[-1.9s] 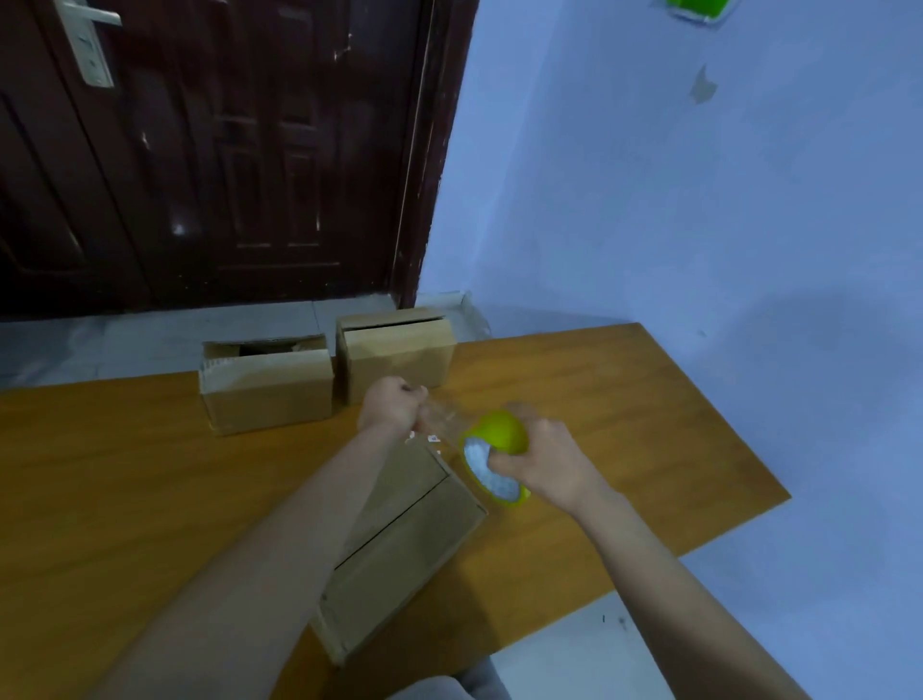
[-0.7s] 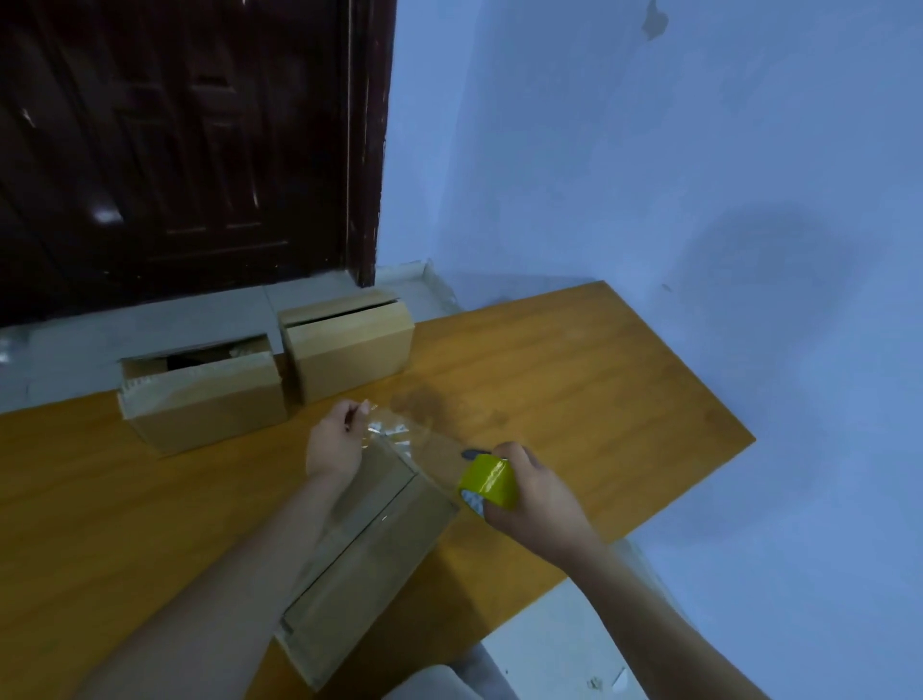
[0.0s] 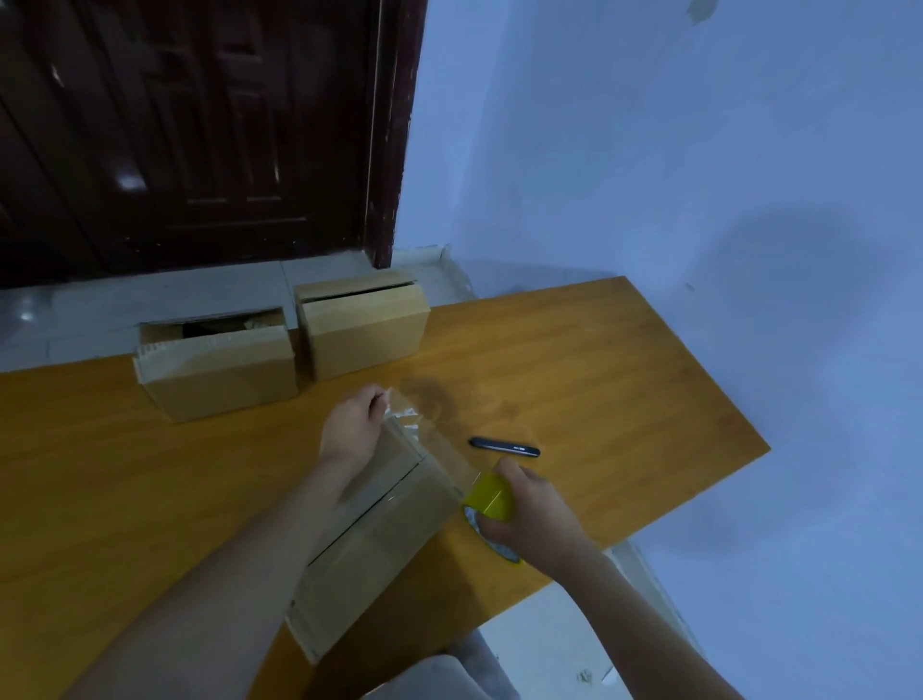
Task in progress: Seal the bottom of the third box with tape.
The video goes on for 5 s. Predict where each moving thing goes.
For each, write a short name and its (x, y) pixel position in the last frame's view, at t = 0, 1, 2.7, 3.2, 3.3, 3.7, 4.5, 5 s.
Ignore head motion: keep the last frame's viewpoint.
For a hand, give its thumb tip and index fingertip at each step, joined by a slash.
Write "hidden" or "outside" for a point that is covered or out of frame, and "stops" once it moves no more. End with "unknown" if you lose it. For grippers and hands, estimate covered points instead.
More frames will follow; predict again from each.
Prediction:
closed cardboard box: (375, 534) (375, 534) (375, 528) (371, 529) (366, 527) (278, 474) stops
yellow tape roll: (492, 512) (489, 518) (486, 522) (483, 526) (475, 527) (402, 507) (394, 512) (403, 547)
left hand: (384, 392)/(384, 402) (382, 393)/(384, 395) (382, 418)/(383, 418) (361, 415)/(364, 403) (359, 395)/(358, 374) (359, 424)/(353, 398) (372, 440)/(350, 407) (373, 444)/(352, 411)
right hand: (473, 518)/(491, 483) (469, 519)/(481, 482) (466, 519)/(481, 488) (463, 520)/(480, 490) (455, 522)/(474, 492) (386, 503)/(415, 479) (371, 529)/(409, 499) (386, 553)/(409, 519)

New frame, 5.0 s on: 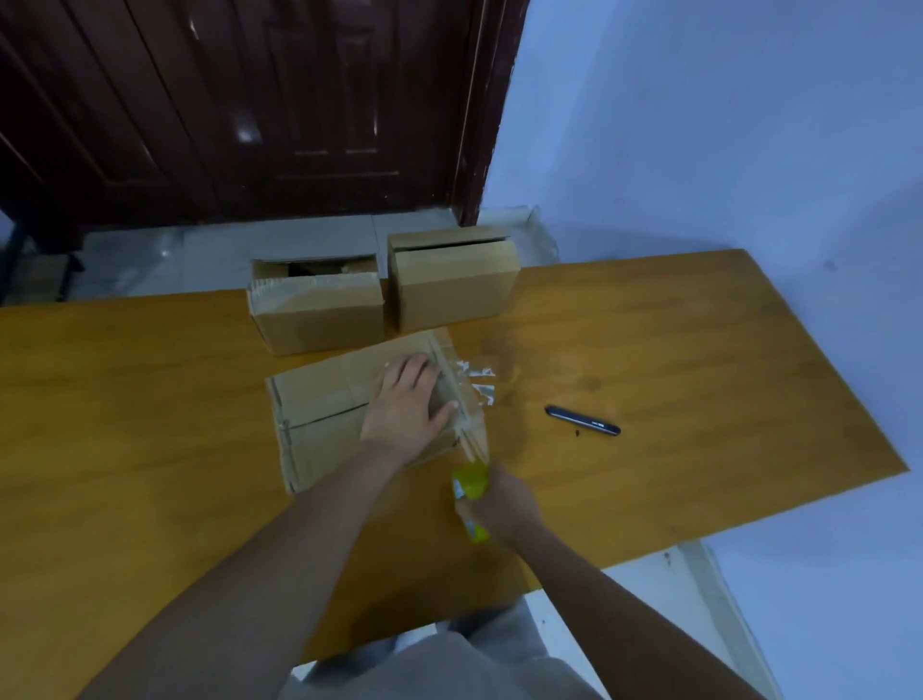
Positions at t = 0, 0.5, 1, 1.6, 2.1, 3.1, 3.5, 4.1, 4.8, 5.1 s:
black utility knife: (583, 420) (583, 420) (583, 420) (564, 450) (514, 467) (507, 465) (564, 452) (562, 460) stops
left hand: (453, 398)/(435, 363) (457, 437)/(457, 430) (491, 487)/(453, 424) (490, 476)/(444, 411) (491, 489)/(447, 414) (489, 497)/(444, 413) (493, 482)/(449, 403) (496, 482)/(453, 398) (471, 426)/(446, 414) (463, 422)/(444, 412)
right hand: (455, 503)/(479, 476) (442, 495)/(479, 470) (518, 447)/(537, 460) (572, 463)/(580, 443) (515, 471)/(514, 475) (511, 466)/(510, 475) (564, 451)/(566, 456) (498, 451)/(496, 437) (477, 467)/(479, 469) (475, 471)/(476, 471)

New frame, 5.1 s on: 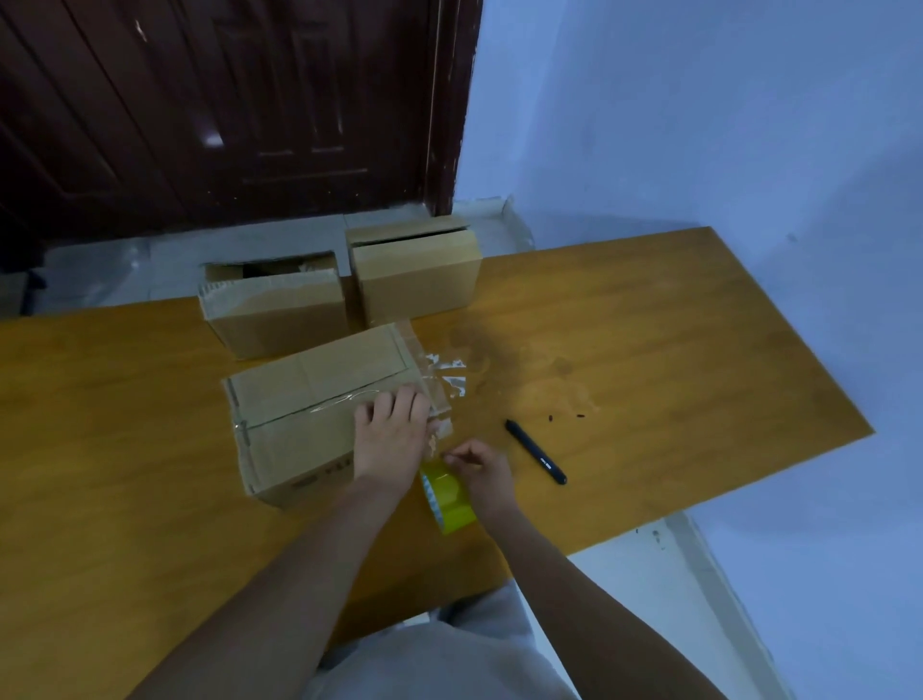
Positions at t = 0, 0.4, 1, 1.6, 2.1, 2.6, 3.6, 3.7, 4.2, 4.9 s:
closed cardboard box: (329, 413) (319, 404) (290, 403) stops
yellow tape roll: (448, 497) (452, 498) (495, 491) (468, 452) stops
left hand: (428, 414)/(409, 405) (408, 432)/(396, 408) (392, 426)/(372, 419) (393, 426)/(376, 416) (392, 427)/(375, 419) (391, 427)/(375, 422) (343, 371)/(321, 337) stops
right hand: (445, 463)/(445, 463) (459, 456)/(457, 458) (486, 443)/(478, 451) (458, 393)/(443, 396) (444, 399)/(436, 384) (445, 399)/(436, 382) (370, 324)/(367, 353) (379, 314)/(370, 335) (374, 374)/(373, 357) (387, 337)/(371, 333)

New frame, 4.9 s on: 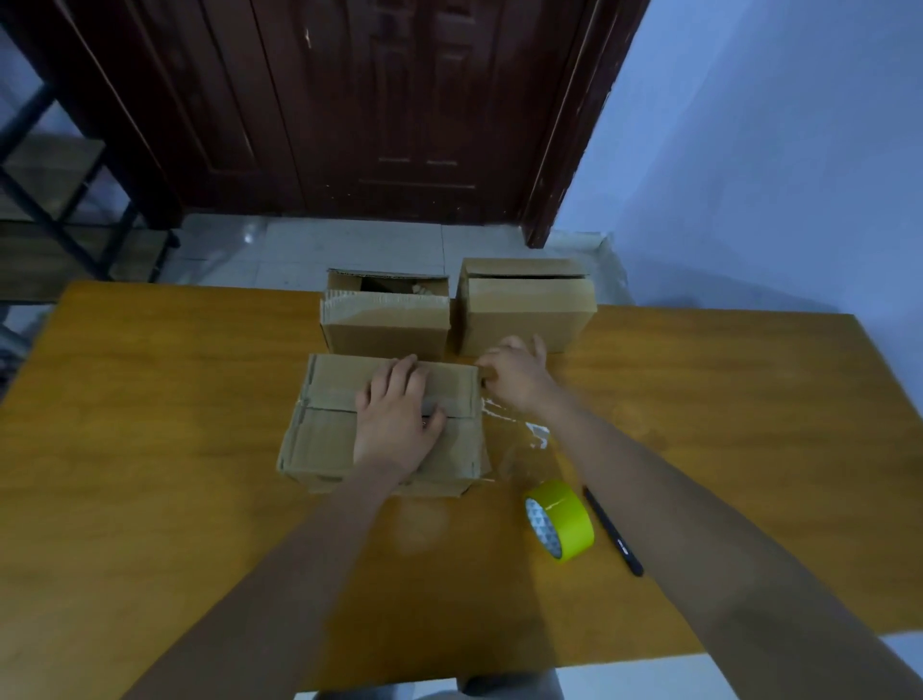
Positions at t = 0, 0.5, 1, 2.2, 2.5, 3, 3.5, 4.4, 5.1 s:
left hand: (439, 402)/(424, 363) (442, 402)/(425, 367) (440, 403)/(423, 369) (440, 401)/(425, 363) (440, 400)/(425, 363) (439, 400)/(423, 365) (440, 397)/(422, 362) (439, 397)/(423, 361) (333, 419)/(304, 393)
right hand: (486, 377)/(470, 368) (491, 389)/(485, 391) (496, 454)/(480, 424) (501, 508)/(504, 498) (494, 485)/(500, 472) (482, 476)/(513, 476) (478, 474)/(487, 476) (454, 479)/(488, 470) (479, 396)/(484, 390)

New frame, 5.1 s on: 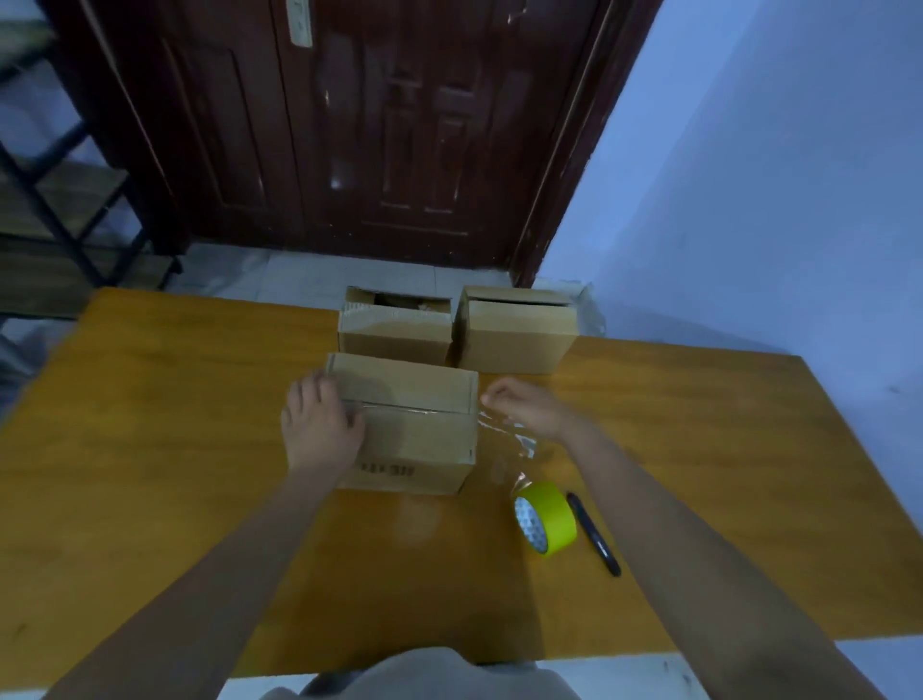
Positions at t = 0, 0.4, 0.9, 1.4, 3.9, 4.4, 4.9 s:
closed cardboard box: (399, 423) (393, 429) (373, 474) (405, 470) (409, 439) stops
yellow tape roll: (545, 517) (545, 517) (545, 517) (545, 517) (569, 435) (537, 388) (525, 471)
left hand: (350, 410)/(326, 386) (308, 431)/(298, 453) (423, 418)/(356, 379) (485, 477)/(431, 400) (533, 356)/(540, 361) (490, 318)/(494, 315) (484, 340)/(482, 342)
right hand: (480, 393)/(483, 392) (429, 376)/(437, 376) (403, 521)/(426, 535) (482, 445)/(475, 398) (587, 385)/(589, 379) (534, 375)/(531, 390) (516, 431)/(536, 462)

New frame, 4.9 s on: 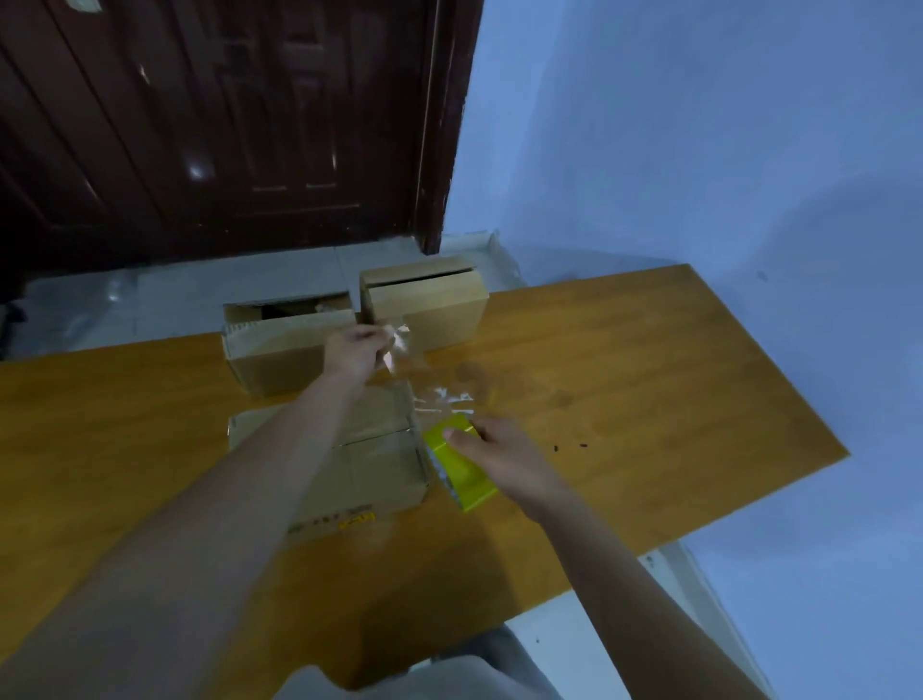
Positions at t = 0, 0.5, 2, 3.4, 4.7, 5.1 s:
closed cardboard box: (339, 462) (339, 462) (339, 462) (340, 459) (320, 463) (322, 462)
yellow tape roll: (460, 462) (455, 491) (444, 534) (440, 522) (451, 501) (456, 531)
left hand: (390, 331)/(390, 333) (410, 349)/(405, 350) (400, 353)/(395, 363) (365, 378)/(371, 382) (403, 464)/(405, 409) (403, 466)/(410, 415)
right hand: (441, 424)/(468, 451) (443, 468)/(458, 489) (434, 503)/(455, 528) (428, 492)/(458, 504) (452, 490)/(451, 512) (452, 501)/(450, 521)

